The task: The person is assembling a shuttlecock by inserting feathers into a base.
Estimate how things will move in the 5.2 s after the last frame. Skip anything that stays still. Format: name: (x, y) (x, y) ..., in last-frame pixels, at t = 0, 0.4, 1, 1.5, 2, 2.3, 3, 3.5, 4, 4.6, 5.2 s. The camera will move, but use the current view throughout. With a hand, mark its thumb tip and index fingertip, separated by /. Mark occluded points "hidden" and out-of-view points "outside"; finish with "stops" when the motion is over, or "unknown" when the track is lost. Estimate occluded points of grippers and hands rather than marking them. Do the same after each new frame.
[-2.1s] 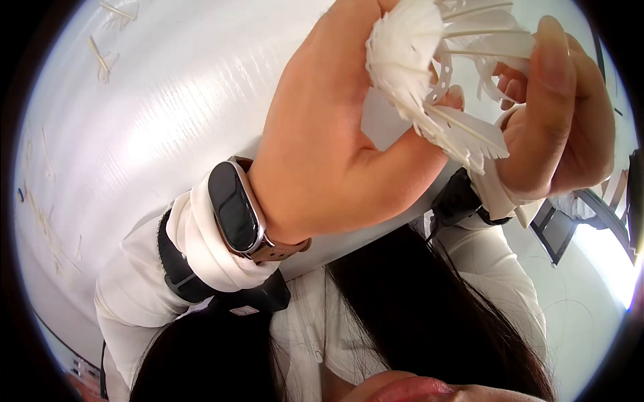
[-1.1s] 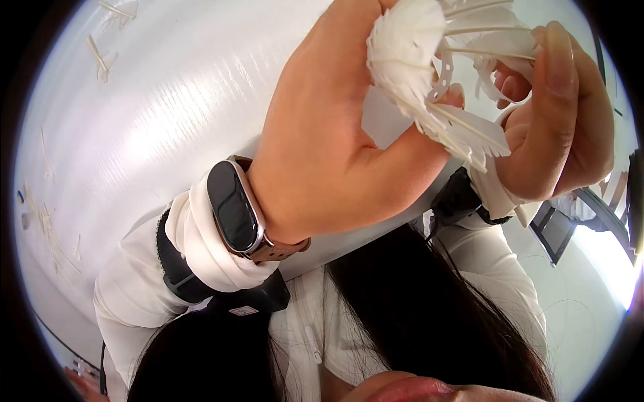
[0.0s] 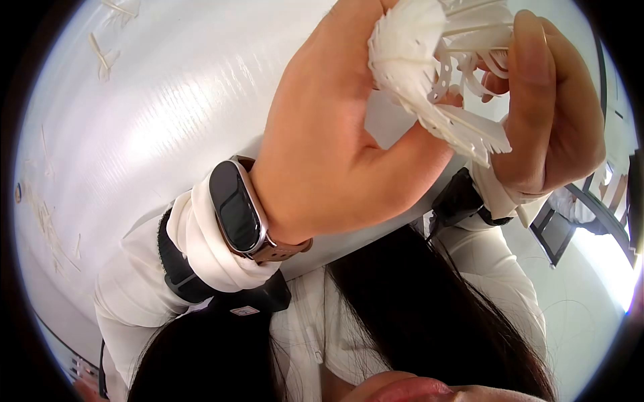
white feather shuttlecock with blue-banded base: (439, 68) (437, 70) (450, 62) (446, 55) (449, 44) (428, 75) (443, 91) (441, 88) (440, 83) (436, 80) (442, 80)
left hand: (404, 115)/(429, 92) (420, 132)/(451, 108) (367, 116)/(384, 91) (357, 99)/(394, 83) (347, 104)/(372, 76) (374, 144)/(385, 92) (425, 150)/(424, 59) (426, 142)/(407, 29) (414, 139)/(374, 8) (423, 141)/outside (414, 133)/(371, 5)
right hand: (525, 65)/(528, 19) (532, 69)/(534, 24) (471, 91)/(513, 21) (530, 47)/(519, 4) (556, 88)/(538, 41) (561, 98)/(512, 58) (484, 110)/(467, 48) (512, 113)/(496, 48) (522, 118)/(500, 41) (500, 114)/(471, 49) (516, 97)/(508, 42)

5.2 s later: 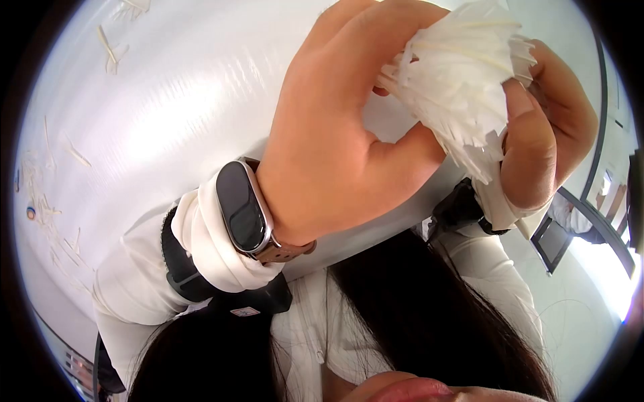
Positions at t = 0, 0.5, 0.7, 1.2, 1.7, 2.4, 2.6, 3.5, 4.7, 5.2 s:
white feather shuttlecock with blue-banded base: (458, 76) (456, 74) (450, 75) (445, 66) hidden (47, 234) (51, 228) (39, 262) (66, 236) (89, 215)
single white feather: hidden hidden hidden hidden hidden hidden hidden hidden (160, 261) (154, 274)
left hand: (432, 122)/(403, 3) (428, 121)/(404, 15) (425, 114)/(427, 17) (445, 124)/(437, 44) unknown
right hand: (523, 98)/(517, 48) (571, 95)/(535, 46) (574, 81)/(514, 43) (537, 0)/(474, 18) (557, 24)/(502, 34) unknown

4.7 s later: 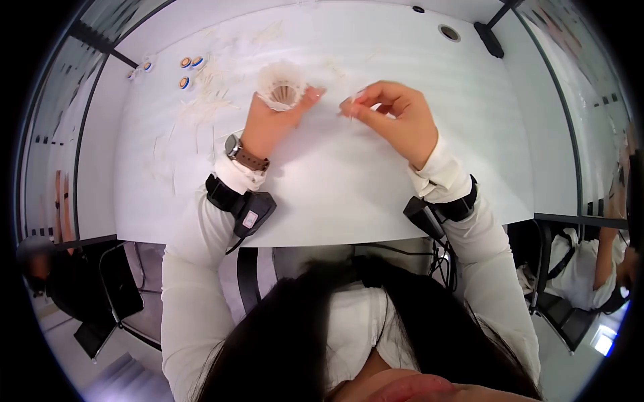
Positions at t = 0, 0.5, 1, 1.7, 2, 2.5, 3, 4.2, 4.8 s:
white feather shuttlecock with blue-banded base: (281, 86) (309, 90) (316, 100) (319, 102) (320, 105) (322, 108) (325, 110) (323, 115) (322, 117)
single white feather: (353, 100) (366, 89) (341, 101) (350, 105) (347, 107) (343, 104) (338, 104) (336, 106) (335, 109)
left hand: (315, 94)/(308, 93) (325, 113)/(318, 81) (333, 119)/(323, 89) (330, 122)/(322, 90) (328, 126)/(323, 94) (330, 127)/(326, 97) (331, 131)/(328, 101) (336, 136)/(331, 104) (334, 139)/(332, 107)
right hand: (350, 109)/(352, 111) (357, 96)/(360, 96) (354, 111)/(343, 99) (351, 111)/(342, 100) (347, 113)/(349, 109) (357, 104)/(365, 111) (345, 109)/(357, 114) (343, 112)/(353, 118) (341, 113)/(351, 120)

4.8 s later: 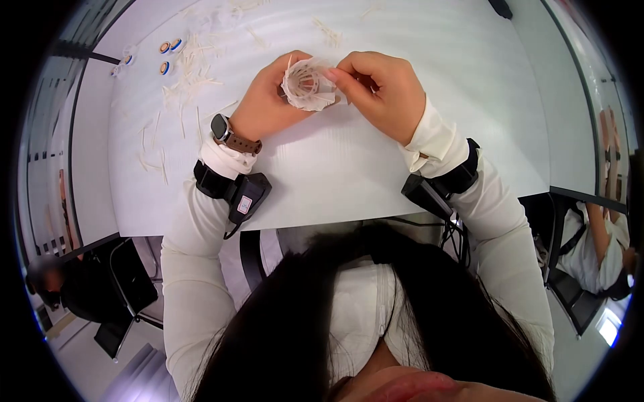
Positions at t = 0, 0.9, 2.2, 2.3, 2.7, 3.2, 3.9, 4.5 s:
white feather shuttlecock with blue-banded base: (309, 84) (309, 78) (311, 79) (311, 78) (306, 67) (311, 73) stops
left hand: (326, 108)/(320, 72) (324, 101)/(319, 72) (326, 101)/(321, 72) (326, 100)/(322, 70) (328, 91)/(320, 55) (319, 93)/(319, 57) stops
right hand: (329, 78)/(344, 85) (334, 75)/(341, 77) (332, 78)/(336, 78) (331, 75)/(337, 75) (350, 48)/(341, 50) (377, 33)/(341, 43) (372, 38)/(342, 44) (371, 37)/(349, 35)

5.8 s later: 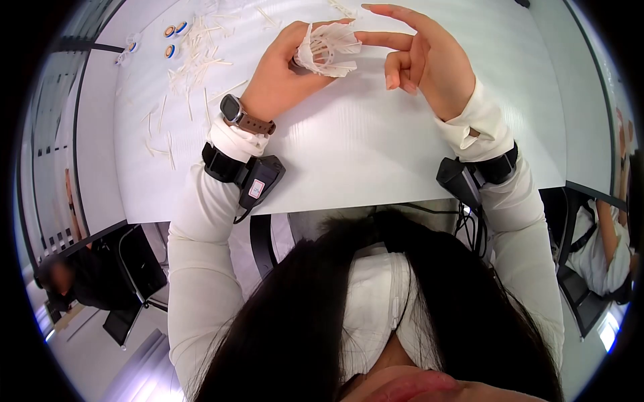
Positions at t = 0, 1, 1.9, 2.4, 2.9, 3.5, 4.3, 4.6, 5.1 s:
white feather shuttlecock with blue-banded base: (327, 49) (325, 47) (325, 48) (324, 48) (324, 48) (324, 50) (275, 32) (322, 46) (320, 68)
left hand: (339, 73)/(337, 32) (336, 71)/(334, 31) (342, 71)/(337, 16) (344, 73)/(336, 25) (340, 72)/(332, 32) (341, 74)/(333, 37) (272, 23)/(313, 17) (306, 35)/(363, 53) (314, 40)/(358, 90)
right hand: (409, 12)/(375, 14) (405, 14)/(369, 23) (400, 17)/(368, 21) (401, 15)/(362, 25) (396, 22)/(354, 30) (401, 16)/(362, 21) (402, 20)/(367, 19) (413, 26)/(398, 18) (349, 74)/(356, 59)

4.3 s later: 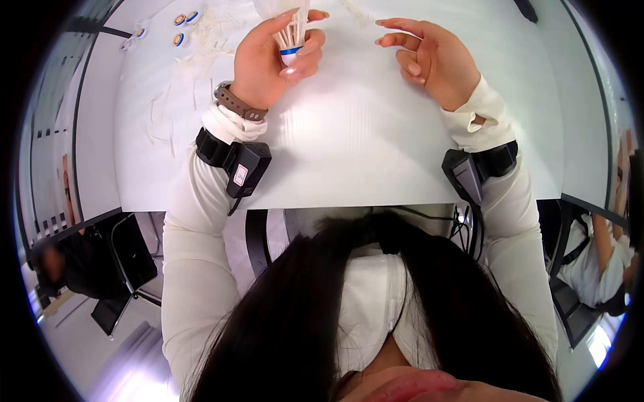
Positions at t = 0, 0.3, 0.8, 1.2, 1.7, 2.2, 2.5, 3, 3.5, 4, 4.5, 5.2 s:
white feather shuttlecock with blue-banded base: (288, 28) (335, 46) (331, 68) (355, 53) (363, 52) (353, 35) (353, 40) (346, 35) (345, 32) (343, 32) (344, 33) (347, 38)
left hand: (286, 19)/(327, 16) (320, 33)/(375, 55) (327, 39)/(367, 92) (344, 26)/(340, 79) (348, 32)/(361, 72) (337, 29)/(347, 31) (342, 41)/(349, 29) (333, 39)/(341, 21) (330, 34)/(334, 18) (324, 34)/(338, 22) (313, 28)/(337, 18) (318, 29)/(341, 18)
right hand: (414, 26)/(379, 22) (426, 34)/(411, 24) (360, 76)/(367, 61) (385, 42)/(381, 45) (380, 44)/(389, 53) (375, 35)/(380, 49) (367, 42)/(374, 51) (365, 41)/(361, 44) (370, 39)/(358, 37) (370, 37)/(375, 47) (368, 39)/(375, 49) (364, 43)/(366, 49)

